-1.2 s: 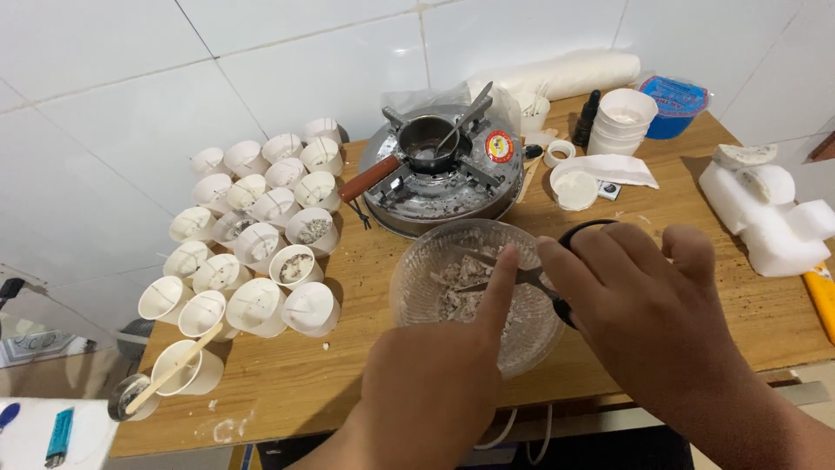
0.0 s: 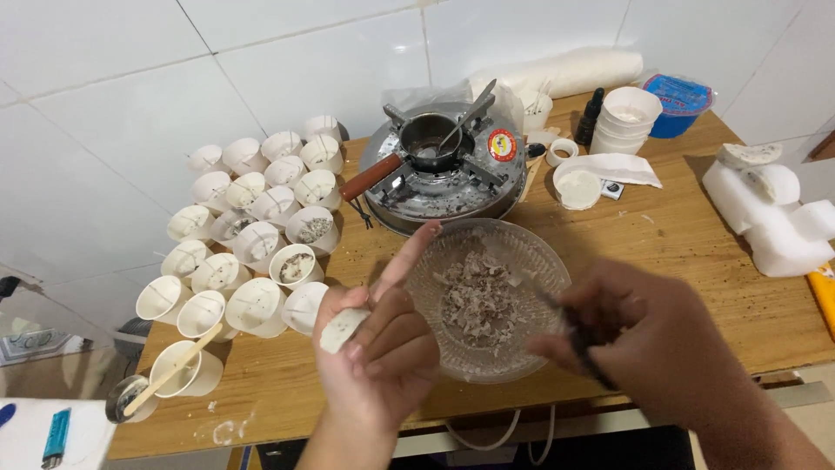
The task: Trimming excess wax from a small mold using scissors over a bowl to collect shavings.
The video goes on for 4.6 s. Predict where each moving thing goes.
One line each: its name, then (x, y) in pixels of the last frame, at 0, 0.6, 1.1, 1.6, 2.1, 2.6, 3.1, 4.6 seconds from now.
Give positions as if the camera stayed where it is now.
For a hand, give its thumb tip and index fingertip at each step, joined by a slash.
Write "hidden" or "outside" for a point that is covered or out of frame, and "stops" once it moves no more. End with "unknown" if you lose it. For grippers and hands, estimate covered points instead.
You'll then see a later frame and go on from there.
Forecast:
black-handled scissors: (561, 313) (534, 310) (531, 281) (576, 292) (579, 262) (580, 265) (608, 234) (578, 244)
small white wax piece: (342, 329) (348, 382) (380, 385) (409, 388) (437, 390) (410, 328) (436, 242) (450, 249)
left hand: (361, 299)/(431, 229) (370, 340)/(457, 255) (485, 392)/(506, 243) (475, 352)/(495, 236) (464, 340)/(506, 248) (442, 293)/(483, 227) (409, 241)/(439, 221) (453, 267)/(444, 242)
right hand: (534, 350)/(576, 332) (512, 336)/(551, 316) (561, 309)/(582, 292) (621, 320)/(637, 310) (586, 306)/(625, 302) (599, 315)/(617, 281) (615, 292)/(659, 253) (749, 279)/(754, 285)

